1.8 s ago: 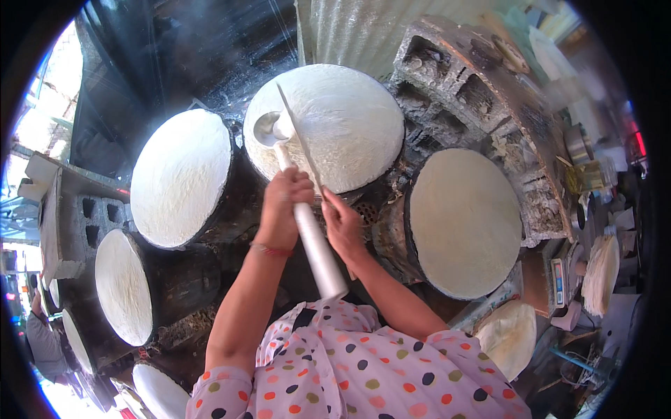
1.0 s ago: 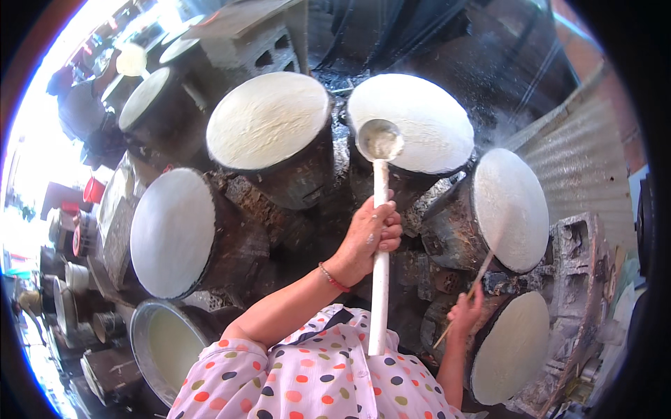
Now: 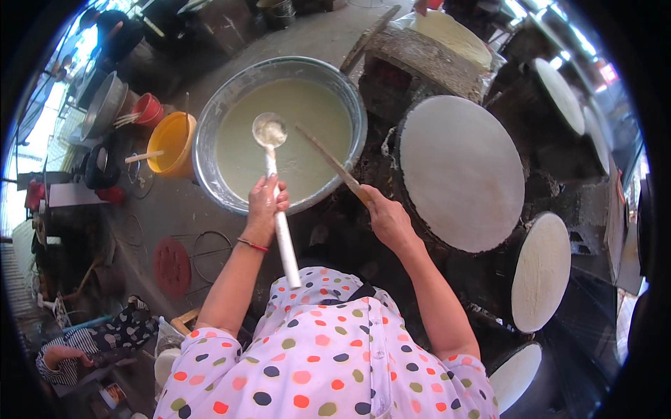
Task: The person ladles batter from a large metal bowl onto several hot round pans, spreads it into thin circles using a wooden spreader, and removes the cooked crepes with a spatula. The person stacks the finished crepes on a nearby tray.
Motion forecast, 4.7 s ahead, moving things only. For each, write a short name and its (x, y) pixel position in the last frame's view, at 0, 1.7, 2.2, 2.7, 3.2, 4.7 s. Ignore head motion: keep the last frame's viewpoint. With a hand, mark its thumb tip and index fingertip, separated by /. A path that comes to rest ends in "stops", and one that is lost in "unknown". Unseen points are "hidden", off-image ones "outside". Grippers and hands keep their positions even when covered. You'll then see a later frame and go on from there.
metal ladle with long white handle: (277, 199) (219, 138) (368, 134) (476, 213) (476, 159) (417, 131)
long flat wooden spreader stick: (344, 174) (305, 108) (457, 189) (488, 263) (478, 268) (473, 188)
left hand: (276, 173)/(278, 178) (211, 114)/(225, 114) (401, 88)/(399, 94) (499, 210)/(504, 195) (474, 164)/(494, 155) (422, 130)/(424, 112)
right hand: (376, 202)/(369, 191) (326, 131)/(318, 113) (443, 252)/(454, 239) (468, 285)/(483, 280) (460, 274)/(469, 270) (466, 210)/(471, 204)

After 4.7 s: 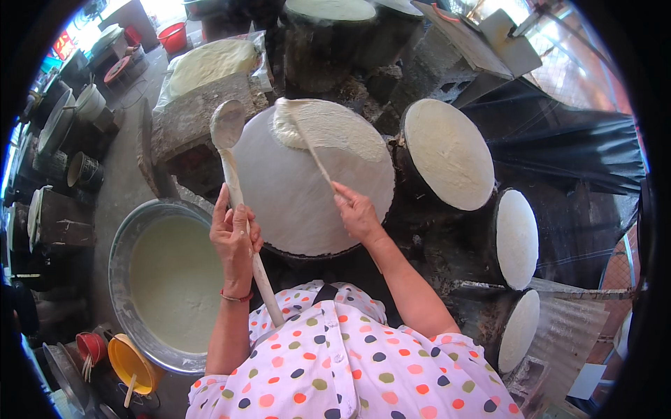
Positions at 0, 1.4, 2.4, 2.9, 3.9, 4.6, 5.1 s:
metal ladle with long white handle: (239, 209) (225, 266) (268, 296) (257, 296) (202, 334) (221, 330) (234, 322)
long flat wooden spreader stick: (327, 176) (317, 194) (308, 169) (326, 214) (323, 281) (356, 267) (365, 260)
left hand: (240, 207)/(228, 186) (224, 262)/(205, 249) (267, 292)/(241, 283) (254, 290)/(232, 278) (202, 339)/(189, 317) (218, 332)/(203, 308) (232, 323)/(216, 300)
right hand: (340, 199)/(339, 187) (358, 209)/(347, 198) (336, 178)/(323, 171) (378, 233)/(366, 222) (328, 289)/(317, 294) (359, 280)/(352, 283) (374, 279)/(371, 278)

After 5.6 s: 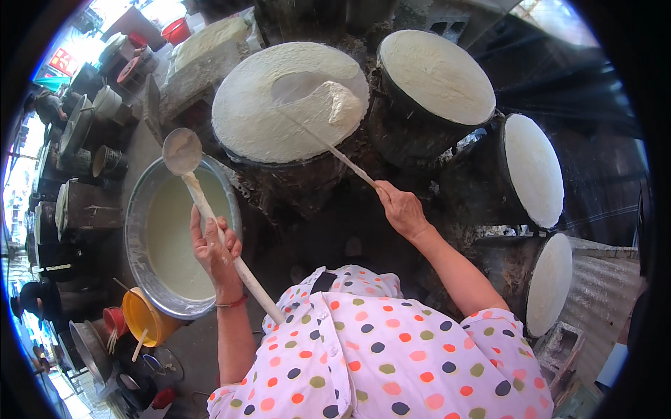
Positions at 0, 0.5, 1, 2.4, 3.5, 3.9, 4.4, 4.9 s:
metal ladle with long white handle: (211, 223) (219, 222) (218, 215) (211, 163) (230, 176) (222, 180) (292, 150) (345, 158)
long flat wooden spreader stick: (346, 160) (358, 136) (360, 70) (351, 113) (334, 117) (275, 171) (442, 210) (415, 401)
left hand: (210, 219)/(199, 204) (216, 218)/(203, 204) (214, 210)/(202, 198) (206, 150)/(199, 135) (213, 147)/(218, 131) (210, 152)/(216, 137) (291, 118)/(297, 123) (364, 122)/(358, 134)
right hand: (380, 189)/(378, 185) (397, 157)/(395, 156) (382, 94)/(377, 86) (354, 120)/(351, 114) (362, 141)/(348, 123) (299, 195)/(300, 175) (417, 254)/(410, 251) (437, 392)/(439, 381)

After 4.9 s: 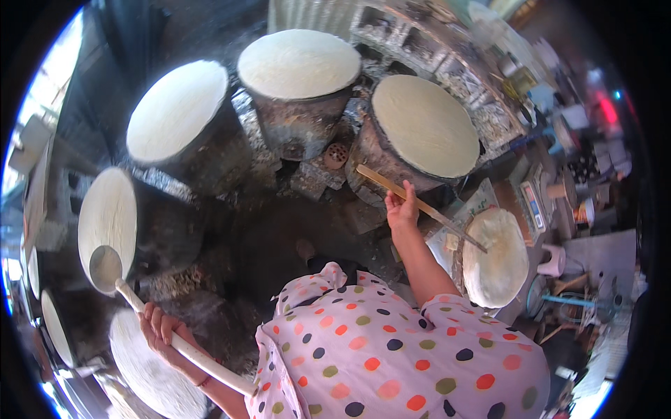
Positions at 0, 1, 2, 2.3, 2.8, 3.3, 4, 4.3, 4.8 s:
metal ladle with long white handle: (159, 327) (197, 190) (203, 192) (168, 238) (152, 325) (151, 326) (157, 328) (152, 326) (141, 294)
long flat wooden spreader stick: (424, 206) (472, 249) (225, 121) (223, 134) (202, 197) (211, 165) (145, 223) (85, 185) (154, 13)
large thin round crepe: (107, 223) (107, 223) (107, 223) (107, 223) (107, 223) (107, 223) (112, 206) (91, 202) (124, 100)
left hand: (137, 316)/(144, 320) (183, 159)/(185, 168) (192, 170)/(199, 166) (150, 222)/(153, 215) (129, 324)/(128, 313) (129, 327)/(129, 317) (137, 333)/(136, 326) (134, 330)/(132, 321) (125, 288)/(126, 275)
right hand: (412, 184)/(402, 182) (476, 214)/(468, 207) (230, 150)/(227, 158) (208, 152)/(206, 163) (182, 208)/(180, 212) (188, 165)/(187, 171) (146, 202)/(144, 203) (102, 168)/(103, 165) (160, 30)/(170, 28)

